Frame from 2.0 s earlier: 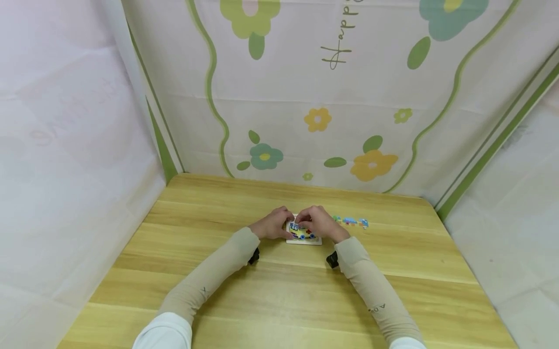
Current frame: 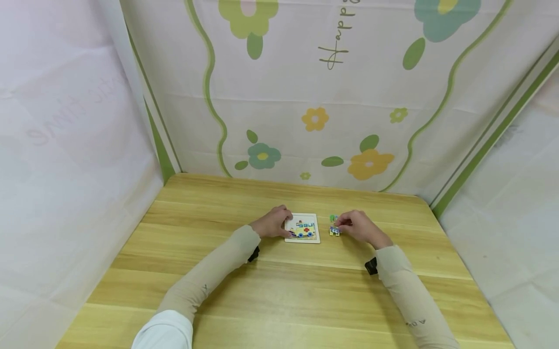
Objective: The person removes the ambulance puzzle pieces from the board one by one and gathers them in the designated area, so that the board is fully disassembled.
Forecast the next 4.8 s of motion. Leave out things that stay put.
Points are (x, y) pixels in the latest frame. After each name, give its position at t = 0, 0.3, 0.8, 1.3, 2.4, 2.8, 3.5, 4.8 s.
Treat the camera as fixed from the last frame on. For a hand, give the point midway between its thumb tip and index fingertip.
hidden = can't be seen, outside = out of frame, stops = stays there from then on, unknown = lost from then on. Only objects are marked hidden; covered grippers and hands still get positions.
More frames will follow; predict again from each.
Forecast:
right hand: (338, 229) (340, 230) (340, 229) (337, 226) (303, 227) (304, 228) (303, 228) (302, 222)

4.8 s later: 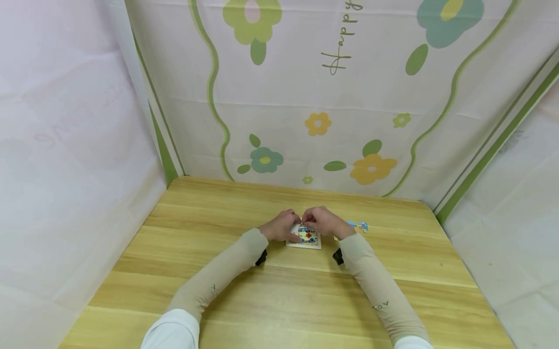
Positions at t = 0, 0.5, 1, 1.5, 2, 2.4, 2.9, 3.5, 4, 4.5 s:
yellow ambulance puzzle piece with side window: (303, 232) (304, 232) (305, 231) (315, 230) (331, 232) (348, 235) (353, 238) stops
right hand: (304, 226) (305, 224) (306, 224) (316, 223) (333, 225) (350, 228) (356, 231) (354, 232) (353, 232) (333, 228)

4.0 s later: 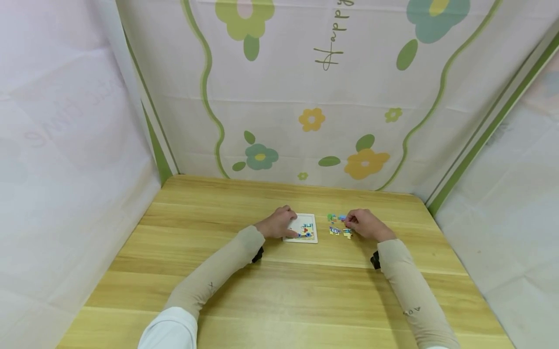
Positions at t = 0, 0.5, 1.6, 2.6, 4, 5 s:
ambulance puzzle piece with rear window and red cross: (308, 228) (308, 228) (308, 227) (310, 228) (316, 225) (360, 225)
right hand: (348, 226) (328, 223) (311, 229) (311, 228) (321, 224) (366, 224)

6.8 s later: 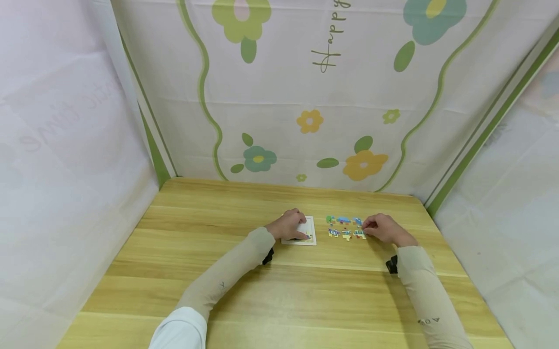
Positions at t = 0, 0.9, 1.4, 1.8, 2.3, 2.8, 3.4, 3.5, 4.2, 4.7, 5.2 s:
ambulance puzzle piece with dark blue bumper: hidden hidden (289, 236) (289, 236) (290, 236) (289, 236) (290, 236) (290, 236) (291, 236) (297, 234) (323, 235)
left hand: (307, 232) (296, 232) (286, 236) stops
right hand: (365, 232) (313, 233) (294, 234) (293, 235) (293, 235) (292, 235) (291, 233) (290, 234) (291, 233) (298, 231) (325, 232)

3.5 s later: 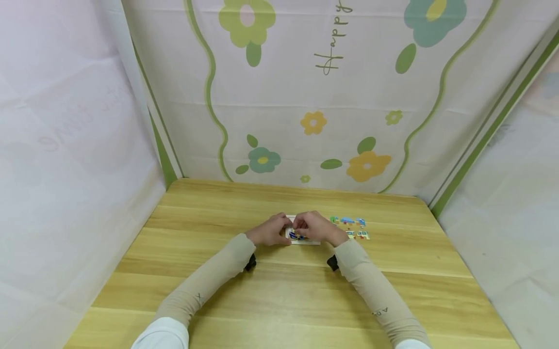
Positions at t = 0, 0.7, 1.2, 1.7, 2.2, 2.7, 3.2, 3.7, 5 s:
ambulance puzzle piece with dark blue bumper: (293, 236) (295, 236) (301, 233) (327, 234) (338, 244) stops
right hand: (294, 233) (295, 232) (302, 230) (329, 232) (341, 239) (342, 241) (341, 242) (342, 236) (306, 237)

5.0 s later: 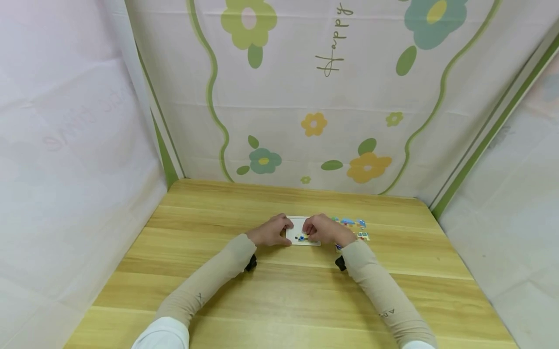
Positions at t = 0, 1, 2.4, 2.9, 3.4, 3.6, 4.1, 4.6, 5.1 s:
yellow ambulance puzzle piece with blue wheel: (302, 238) (304, 238) (305, 237) (307, 237) (318, 238) (322, 237) (336, 238) (351, 240) (353, 247)
left hand: (293, 236) (304, 241) stops
right hand: (306, 238) (306, 241) (306, 235) (312, 233) (324, 234) (327, 235) (342, 235) (357, 237) (358, 243)

